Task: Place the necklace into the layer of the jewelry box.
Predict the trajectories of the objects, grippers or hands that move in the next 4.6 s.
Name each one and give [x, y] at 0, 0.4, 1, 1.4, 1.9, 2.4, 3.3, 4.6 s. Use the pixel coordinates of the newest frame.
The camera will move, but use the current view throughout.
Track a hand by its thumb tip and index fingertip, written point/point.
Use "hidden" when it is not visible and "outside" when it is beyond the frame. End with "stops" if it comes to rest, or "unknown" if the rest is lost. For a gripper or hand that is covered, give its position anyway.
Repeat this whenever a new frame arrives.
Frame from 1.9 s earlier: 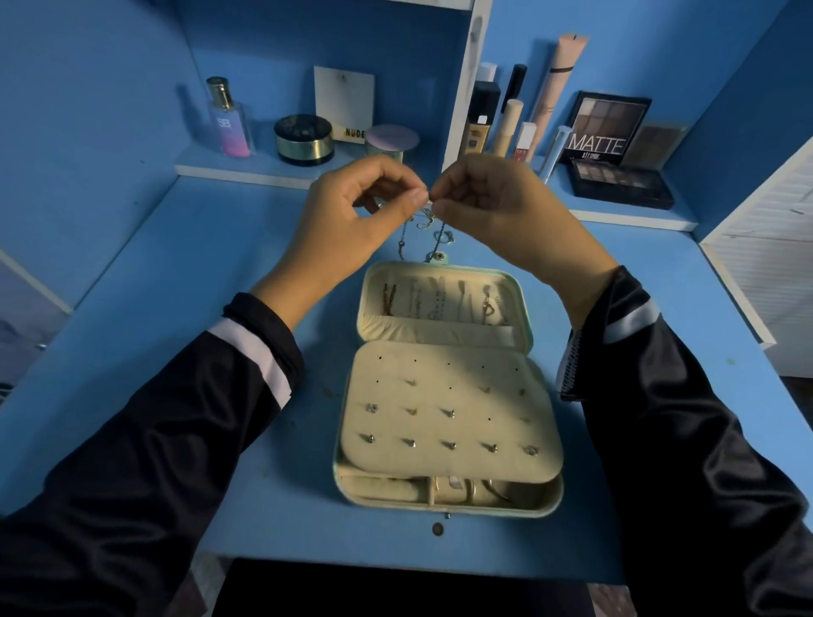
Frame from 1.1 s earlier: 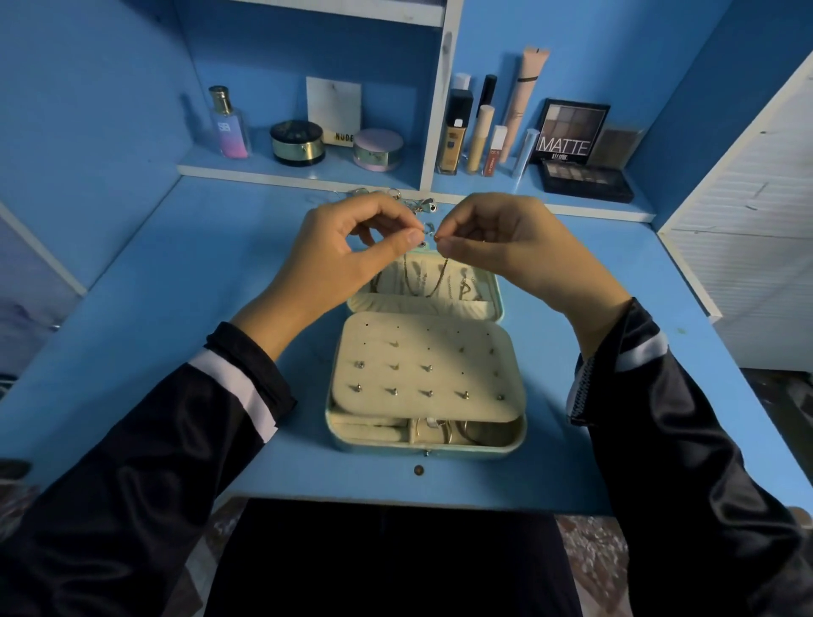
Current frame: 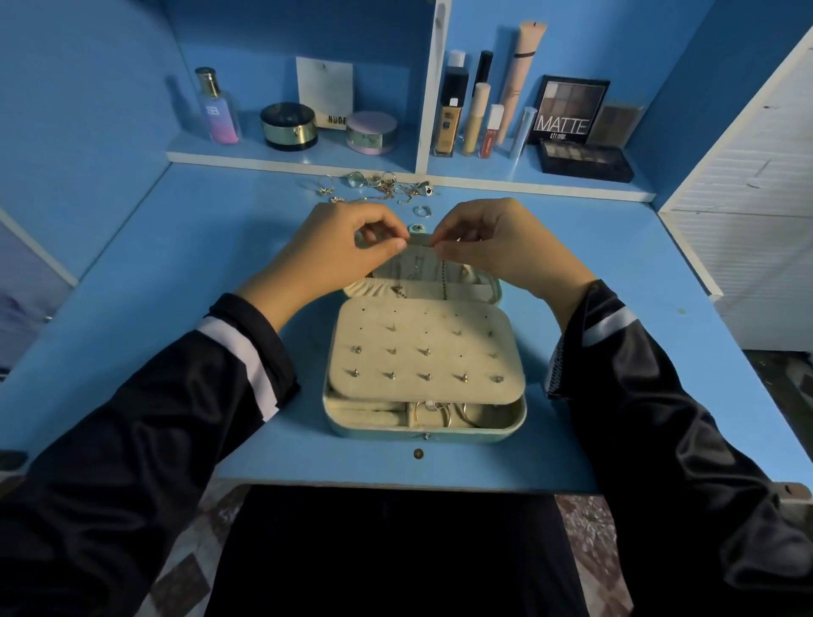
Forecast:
left hand: [400, 244]/[407, 241] [400, 241]/[408, 236] [407, 238]/[414, 233] [402, 240]/[411, 237] [401, 250]/[413, 242] [409, 269]/[409, 262] [405, 266]/[407, 264] [409, 276]/[409, 275]
right hand: [439, 248]/[435, 245] [445, 241]/[433, 242] [443, 240]/[432, 240] [439, 250]/[429, 250] [444, 252]/[433, 249] [441, 270]/[434, 265] [426, 265]/[433, 267] [432, 275]/[425, 276]

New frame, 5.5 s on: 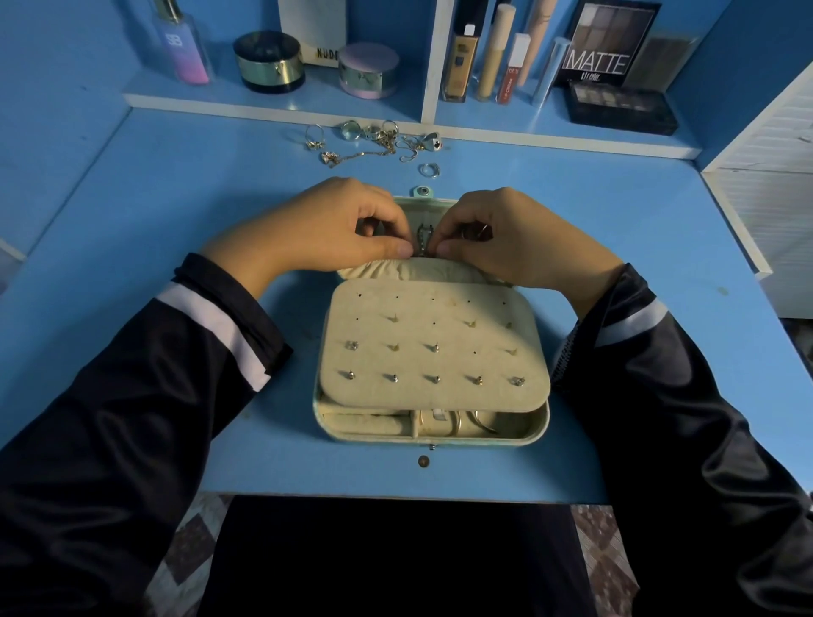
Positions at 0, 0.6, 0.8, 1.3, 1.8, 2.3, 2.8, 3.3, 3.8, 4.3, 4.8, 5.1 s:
gold butterfly pendant necklace: [358, 153] [358, 153] [358, 153] [358, 153] [358, 153] [358, 153] [367, 114] [370, 115] [363, 102] [357, 83] [357, 83] [362, 91]
left hand: [412, 250]/[411, 249] [414, 256]/[412, 252] [413, 255]/[412, 252] [409, 258]/[408, 254] [405, 254]/[405, 251] [359, 157]/[366, 154] [363, 154]/[355, 152] [359, 148]/[359, 151] [364, 116]/[364, 121] [348, 95]/[351, 104] [329, 98]/[337, 106] [330, 128]/[335, 135]
right hand: [440, 248]/[431, 250] [439, 245]/[431, 247] [435, 247]/[424, 250] [434, 253]/[425, 256] [437, 251]/[428, 252] [434, 162]/[422, 160] [400, 150]/[388, 147] [398, 169]/[389, 156] [375, 160]/[376, 144] [408, 141]/[405, 140] [442, 139]/[438, 138] [452, 125]/[444, 121]

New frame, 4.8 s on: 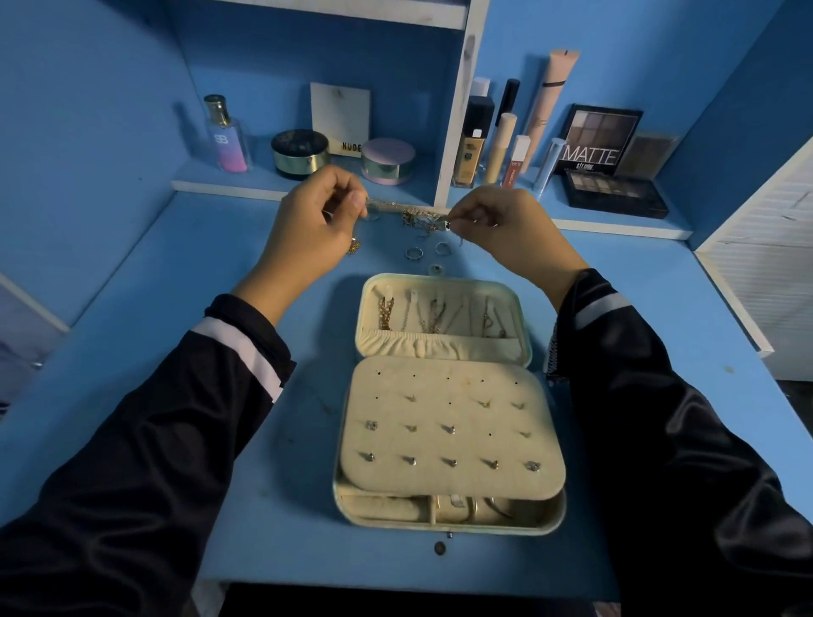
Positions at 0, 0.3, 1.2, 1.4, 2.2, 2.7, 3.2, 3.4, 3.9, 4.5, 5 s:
gold butterfly pendant necklace: [391, 212] [394, 216] [420, 233] [420, 236] [420, 242] [419, 248] [397, 254] [399, 253] [390, 269] hidden hidden
left hand: [355, 193]/[362, 200] [354, 215]/[358, 221] [393, 212]/[398, 216] [413, 220]/[417, 218] [411, 220]/[412, 221] [410, 214]/[410, 214] [392, 203]/[392, 204] [382, 214]/[385, 209] [378, 181]/[381, 175] [405, 161]/[413, 150] [417, 263]/[423, 259]
right hand: [454, 226]/[450, 225] [464, 216]/[457, 213] [439, 206]/[431, 199] [433, 205]/[426, 196] [433, 211]/[424, 205] [429, 216]/[419, 210] [424, 226]/[425, 231] [430, 210]/[431, 212] [443, 145]/[440, 148] [476, 106]/[470, 103] [470, 228]/[466, 223]

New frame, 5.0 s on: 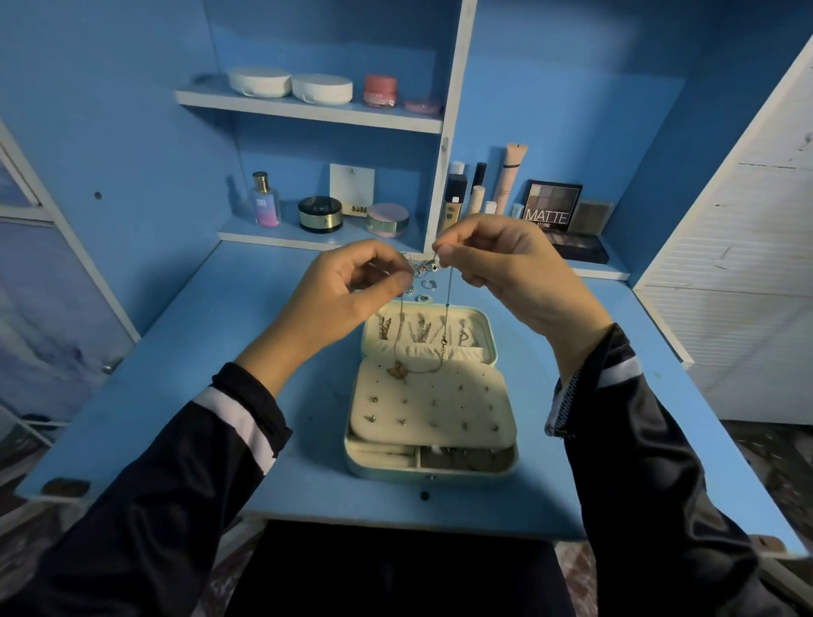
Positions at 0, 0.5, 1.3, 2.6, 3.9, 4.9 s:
gold butterfly pendant necklace: [420, 346] [420, 352] [412, 357] stops
left hand: [407, 279]/[410, 275] [397, 310]/[402, 306] [409, 298]/[409, 287] [391, 303]/[401, 301] [394, 302]/[402, 298] [399, 321]/[399, 318]
right hand: [440, 255]/[438, 252] [438, 293]/[435, 290] [415, 290]/[408, 284] [423, 306]/[414, 309] [422, 307]/[412, 310] [429, 325]/[415, 321]

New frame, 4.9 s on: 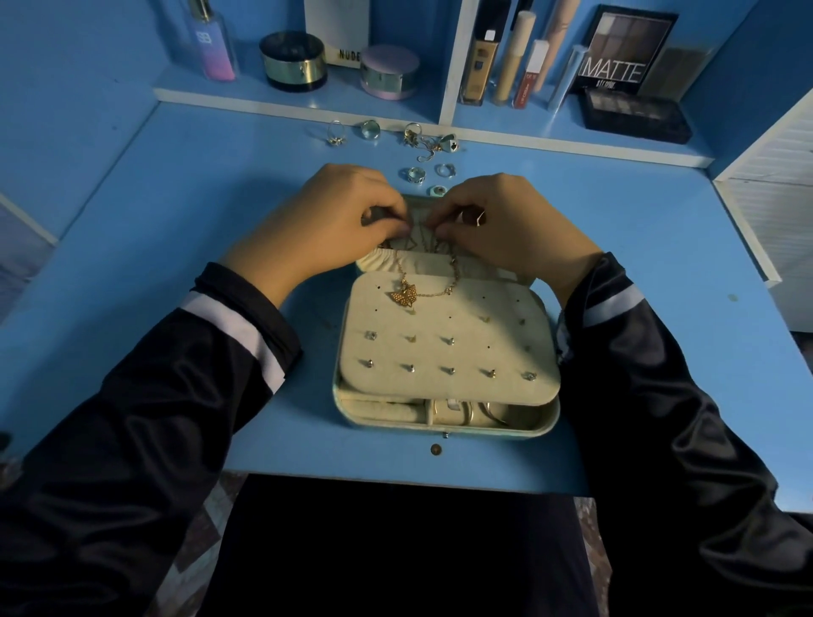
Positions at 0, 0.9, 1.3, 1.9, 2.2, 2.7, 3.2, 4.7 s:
gold butterfly pendant necklace: [420, 274] [427, 282] [437, 245] [420, 179] [422, 173] [427, 164] [434, 165] [410, 243]
left hand: [406, 223]/[406, 218] [426, 302]/[429, 285] [418, 232]/[421, 219] [418, 159]/[421, 150] [421, 154]/[421, 144] [431, 174]/[437, 146] [428, 184]/[433, 168] [400, 229]/[401, 229]
right hand: [445, 228]/[427, 223] [458, 270]/[453, 273] [454, 231]/[445, 228] [425, 175]/[429, 175] [428, 162]/[433, 168] [443, 147]/[440, 150] [453, 149]/[451, 147] [425, 239]/[416, 233]

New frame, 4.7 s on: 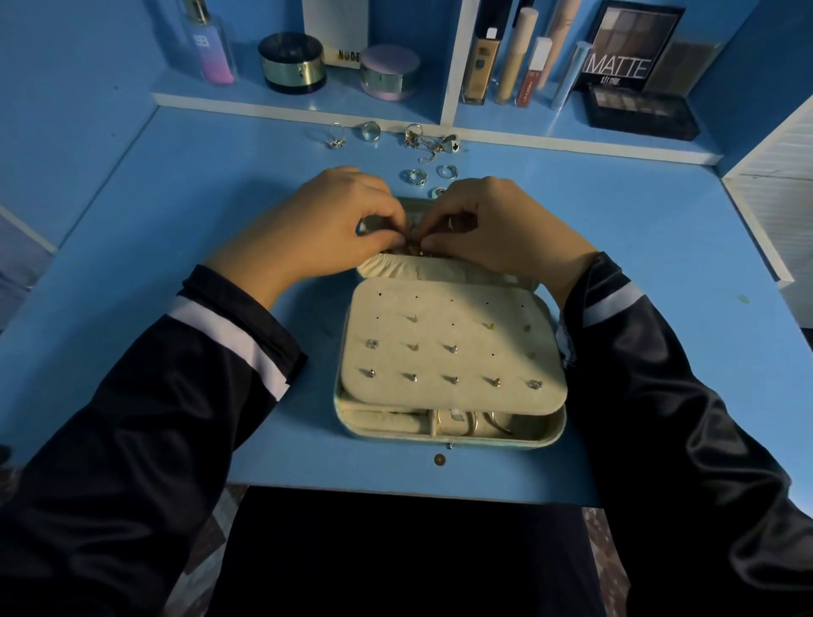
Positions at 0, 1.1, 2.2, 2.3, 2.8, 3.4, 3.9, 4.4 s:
left hand: [402, 233]/[403, 233] [407, 242]/[406, 244] [401, 250]/[408, 249] [399, 250]/[406, 250] [401, 252]/[408, 248] [402, 249]/[406, 249] [404, 165]/[409, 165] [408, 137]/[411, 134]
right hand: [427, 243]/[417, 237] [433, 247]/[423, 249] [432, 246]/[415, 249] [433, 248]/[416, 251] [434, 247]/[421, 249] [435, 249]/[424, 251] [458, 170]/[451, 167] [451, 141]/[442, 135]

